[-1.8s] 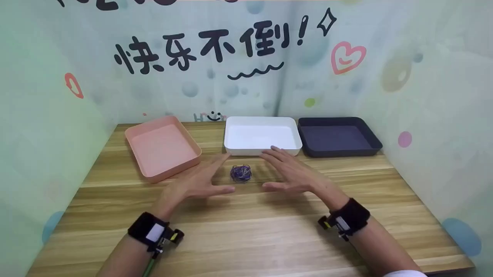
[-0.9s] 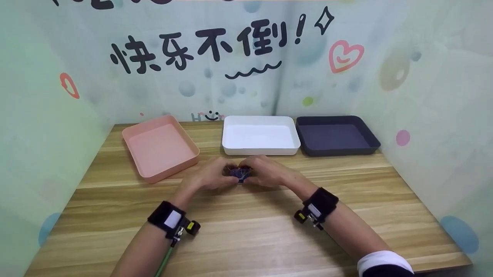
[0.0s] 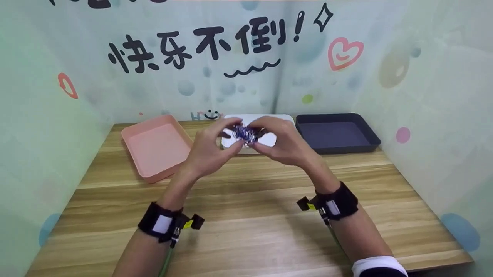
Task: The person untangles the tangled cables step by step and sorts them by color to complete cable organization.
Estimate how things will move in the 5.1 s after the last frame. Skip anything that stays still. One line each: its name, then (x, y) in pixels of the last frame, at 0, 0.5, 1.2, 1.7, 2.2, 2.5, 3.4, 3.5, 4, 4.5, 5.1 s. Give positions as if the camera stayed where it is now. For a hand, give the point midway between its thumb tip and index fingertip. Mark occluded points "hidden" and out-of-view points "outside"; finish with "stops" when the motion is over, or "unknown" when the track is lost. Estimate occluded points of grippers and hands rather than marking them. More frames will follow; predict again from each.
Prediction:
tangled bundle of wires: (246, 134) (243, 120) (238, 122) (235, 130) (233, 134) (230, 133) (213, 128) (212, 127) (215, 129) (219, 133) (211, 128)
purple wire: hidden hidden hidden hidden hidden (246, 129) (251, 120) (249, 121) (241, 125) (242, 133) (247, 129)
left hand: (242, 126) (244, 107) (237, 105) (238, 112) (247, 122) (244, 125) (226, 121) (225, 119) (228, 121) (234, 128) (226, 126)
right hand: (247, 132) (246, 117) (242, 128) (242, 128) (245, 126) (250, 123) (274, 106) (270, 107) (245, 120) (247, 126) (254, 123)

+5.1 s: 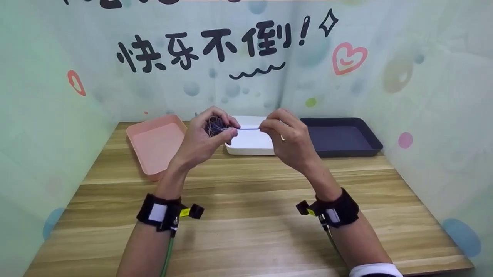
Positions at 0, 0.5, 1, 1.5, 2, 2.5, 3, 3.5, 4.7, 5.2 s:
tangled bundle of wires: (217, 126) (209, 122) (203, 118) (203, 118) (200, 119) (191, 117) (198, 120) (201, 122) (233, 138) (232, 135)
purple wire: (253, 129) (251, 123) (256, 115) (260, 113) (265, 111) (271, 110) (259, 121) (258, 128) (249, 127) (249, 127)
left hand: (232, 124) (224, 117) (216, 111) (216, 111) (212, 111) (204, 108) (211, 113) (215, 115) (234, 120) (241, 126)
right hand: (259, 123) (269, 116) (285, 107) (293, 102) (302, 99) (297, 106) (276, 120) (275, 127) (242, 131) (244, 131)

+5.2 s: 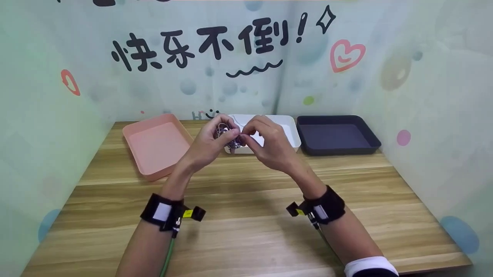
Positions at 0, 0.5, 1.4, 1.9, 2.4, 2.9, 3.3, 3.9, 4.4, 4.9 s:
tangled bundle of wires: (229, 135) (229, 135) (224, 134) (225, 136) (225, 134) (223, 132) (223, 132) (216, 130) (206, 126) (205, 125)
white wire: hidden hidden (246, 135) (249, 135) (249, 130) (247, 130) (248, 134) (252, 123) (255, 121) (232, 135)
left hand: (237, 125) (239, 128) (235, 127) (237, 129) (236, 126) (236, 124) (235, 125) (230, 125) (220, 118) (220, 117)
right hand: (241, 130) (244, 130) (253, 126) (254, 125) (253, 120) (247, 127) (259, 117) (265, 117) (275, 114) (262, 118)

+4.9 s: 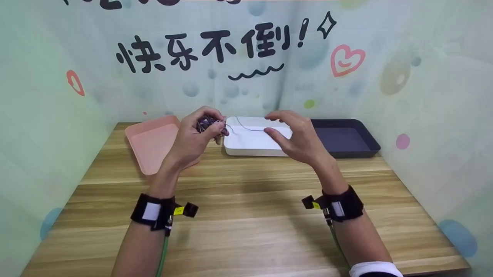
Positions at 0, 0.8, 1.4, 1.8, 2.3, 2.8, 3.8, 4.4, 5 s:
tangled bundle of wires: (208, 125) (218, 130) (203, 124) (205, 125) (207, 127) (208, 127) (228, 138) stops
white wire: (235, 135) (256, 149) (291, 119) (330, 111) (327, 136) (335, 150) stops
left hand: (222, 118) (231, 124) (216, 115) (220, 118) (221, 119) (223, 121) (239, 135) (242, 139) (242, 138)
right hand: (263, 119) (242, 137) (287, 112) (325, 106) (325, 131) (310, 115) (239, 130) (238, 137) (245, 134)

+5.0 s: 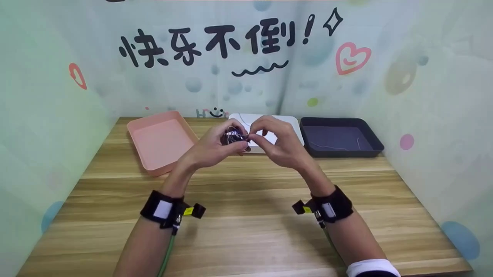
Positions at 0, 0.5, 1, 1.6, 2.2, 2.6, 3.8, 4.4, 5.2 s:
tangled bundle of wires: (233, 137) (226, 130) (226, 131) (227, 131) (220, 126) (206, 119) (223, 126) (222, 127) (201, 117)
left hand: (245, 135) (238, 128) (238, 128) (240, 131) (233, 124) (220, 115) (237, 121) (236, 122) (217, 113)
right hand: (248, 130) (266, 117) (265, 116) (259, 112) (266, 115) (274, 122) (247, 125) (253, 127) (276, 118)

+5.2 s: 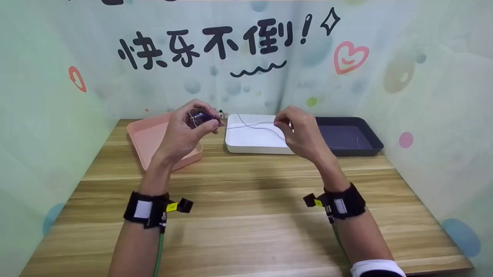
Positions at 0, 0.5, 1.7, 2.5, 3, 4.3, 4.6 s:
tangled bundle of wires: (200, 119) (189, 115) (205, 120) (216, 121) (224, 123) (220, 122) (219, 122)
white wire: (258, 124) (302, 112) (338, 131) (342, 142) stops
left hand: (215, 114) (203, 109) (219, 117) (225, 116) stops
right hand: (274, 118) (305, 106) (342, 124) (284, 106) (237, 124) (255, 113) (262, 109)

